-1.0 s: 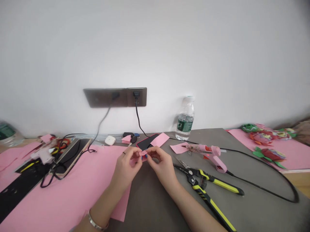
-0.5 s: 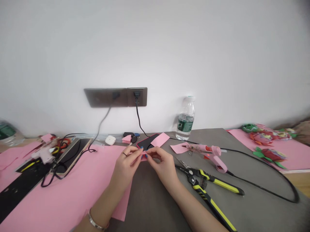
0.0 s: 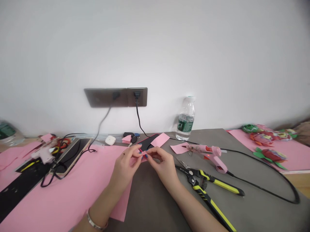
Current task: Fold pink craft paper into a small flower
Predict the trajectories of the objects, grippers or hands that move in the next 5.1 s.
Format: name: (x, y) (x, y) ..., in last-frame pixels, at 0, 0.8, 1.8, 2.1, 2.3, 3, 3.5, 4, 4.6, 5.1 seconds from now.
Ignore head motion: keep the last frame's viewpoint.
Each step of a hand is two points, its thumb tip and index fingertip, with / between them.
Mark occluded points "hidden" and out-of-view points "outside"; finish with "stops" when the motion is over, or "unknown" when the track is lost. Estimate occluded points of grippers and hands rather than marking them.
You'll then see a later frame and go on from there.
left hand: (139, 155)/(142, 146) (140, 155)/(141, 156) (140, 153)/(142, 151) (140, 154)/(143, 153) (136, 154)/(142, 154) (143, 158)/(144, 151) (137, 152)/(142, 148) (140, 155)/(144, 158) (140, 155)/(143, 161) (138, 155)/(142, 153)
right hand: (148, 155)/(146, 154) (150, 154)/(147, 156) (151, 155)/(151, 157) (151, 153)/(153, 157) (149, 154)/(151, 147) (149, 155)/(149, 148) (148, 155)/(146, 158) (149, 155)/(146, 157) (147, 157)/(143, 161) (149, 155)/(147, 157)

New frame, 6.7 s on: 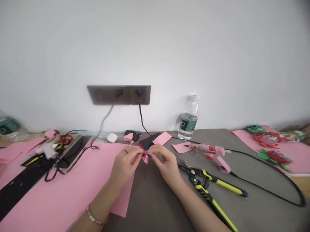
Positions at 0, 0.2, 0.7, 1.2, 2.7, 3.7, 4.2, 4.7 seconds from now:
folded pink paper piece: (145, 157) (144, 157) (144, 157) (143, 154) (146, 150) (147, 153) (148, 149) (153, 145)
left hand: (140, 153)/(144, 154) (138, 153)/(143, 152) (139, 152)/(143, 153) (137, 153)/(141, 154) (141, 152)/(144, 153) (142, 151)/(142, 150) (136, 147)/(139, 145) (138, 159)/(142, 150)
right hand: (150, 153)/(147, 155) (150, 154)/(147, 156) (149, 154)/(145, 157) (150, 154)/(146, 154) (150, 153)/(150, 155) (151, 149)/(152, 149) (151, 148)/(151, 150) (155, 144)/(156, 145)

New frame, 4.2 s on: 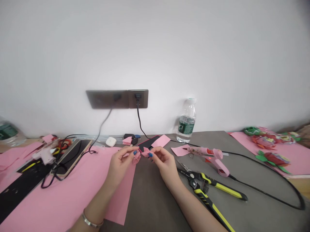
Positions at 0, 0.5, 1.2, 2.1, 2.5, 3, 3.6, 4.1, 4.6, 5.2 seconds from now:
folded pink paper piece: (146, 153) (151, 148) (153, 156) (149, 164) (150, 164) (150, 163) (150, 163) (146, 154) stops
folded pink paper piece: (136, 159) (136, 157) (141, 154) (141, 157) (143, 157) (143, 155) (145, 161) (142, 153) (145, 155) (143, 156)
left hand: (134, 151)/(137, 149) (137, 163)/(141, 153) (142, 158)/(142, 152) (141, 157)/(138, 162) (142, 156)/(141, 161) (143, 154)/(142, 160) (145, 158)/(147, 160) (139, 158)/(139, 161) (144, 158)/(143, 156) (142, 161)/(143, 160)
right hand: (150, 152)/(150, 153) (153, 148)/(154, 149) (155, 153)/(155, 153) (147, 159)/(152, 162) (146, 157)/(152, 161) (148, 154)/(150, 159) (149, 155)/(150, 152) (151, 151)/(156, 157) (147, 156)/(148, 158) (144, 161)/(148, 159)

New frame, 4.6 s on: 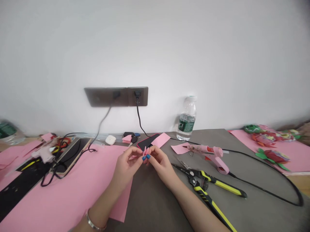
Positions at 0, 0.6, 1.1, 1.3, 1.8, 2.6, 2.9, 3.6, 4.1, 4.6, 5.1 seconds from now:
folded pink paper piece: (147, 153) (146, 154) (147, 154) (145, 153) (147, 158) (148, 161) (147, 162) (148, 166) (148, 164) (147, 162) (151, 162)
folded pink paper piece: (144, 153) (143, 154) (144, 154) (143, 153) (145, 158) (145, 161) (145, 162) (143, 166) (144, 164) (143, 162) (149, 162)
left hand: (143, 156)/(142, 155) (141, 159)/(143, 158) (144, 156)/(144, 158) (142, 155)/(141, 152) (146, 156)/(147, 154) (145, 157)/(144, 159) (144, 157)/(146, 158) (146, 160)/(145, 162) (145, 156)/(143, 149) (144, 155)/(143, 150) (144, 162)/(149, 160)
right hand: (147, 154)/(148, 156) (144, 159)/(147, 157) (147, 152)/(147, 156) (144, 156)/(146, 156) (146, 155)/(148, 161) (147, 155)/(148, 164) (146, 157)/(146, 161) (147, 158)/(149, 159) (148, 156)/(152, 156) (148, 156)/(146, 154) (148, 153)/(149, 154)

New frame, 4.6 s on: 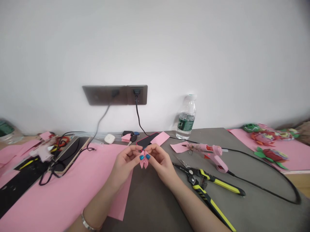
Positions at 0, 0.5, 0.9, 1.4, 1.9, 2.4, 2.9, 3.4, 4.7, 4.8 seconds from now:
folded pink paper piece: (146, 161) (150, 161) (149, 166) (145, 162) (146, 165) (145, 163) (144, 161) (145, 161) (143, 152) (143, 152)
folded pink paper piece: (142, 161) (148, 161) (147, 166) (142, 162) (142, 165) (142, 163) (142, 161) (142, 161) (139, 152) (140, 153)
left hand: (143, 154)/(142, 149) (144, 161)/(148, 158) (142, 162)/(149, 163) (142, 158)/(142, 162) (144, 159)/(140, 162) (143, 156)/(141, 156) (143, 155)/(141, 154) (145, 154)/(140, 157) (141, 154)/(140, 151) (141, 154)/(139, 153)
right hand: (147, 154)/(145, 153) (147, 152)/(148, 153) (144, 155)/(144, 157) (145, 158)/(145, 160) (149, 161)/(149, 161) (148, 157)/(147, 157) (144, 156)/(144, 157) (146, 152)/(144, 153) (145, 157)/(145, 156) (145, 155)/(145, 155)

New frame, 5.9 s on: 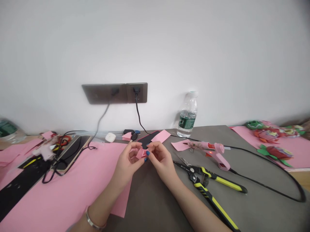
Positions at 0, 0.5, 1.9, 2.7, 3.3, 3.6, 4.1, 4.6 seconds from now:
left hand: (145, 157)/(141, 146) (143, 154)/(139, 146) (141, 153)/(139, 152) (140, 152)/(142, 152) (141, 153)/(141, 149) (141, 151)/(141, 150) (141, 150)/(141, 152) (137, 152)/(140, 155)
right hand: (147, 151)/(148, 147) (149, 150)/(146, 150) (146, 151)/(146, 156) (148, 149)/(149, 151) (148, 150)/(149, 152) (147, 151)/(148, 154) (146, 152)/(147, 155) (147, 152)/(145, 150)

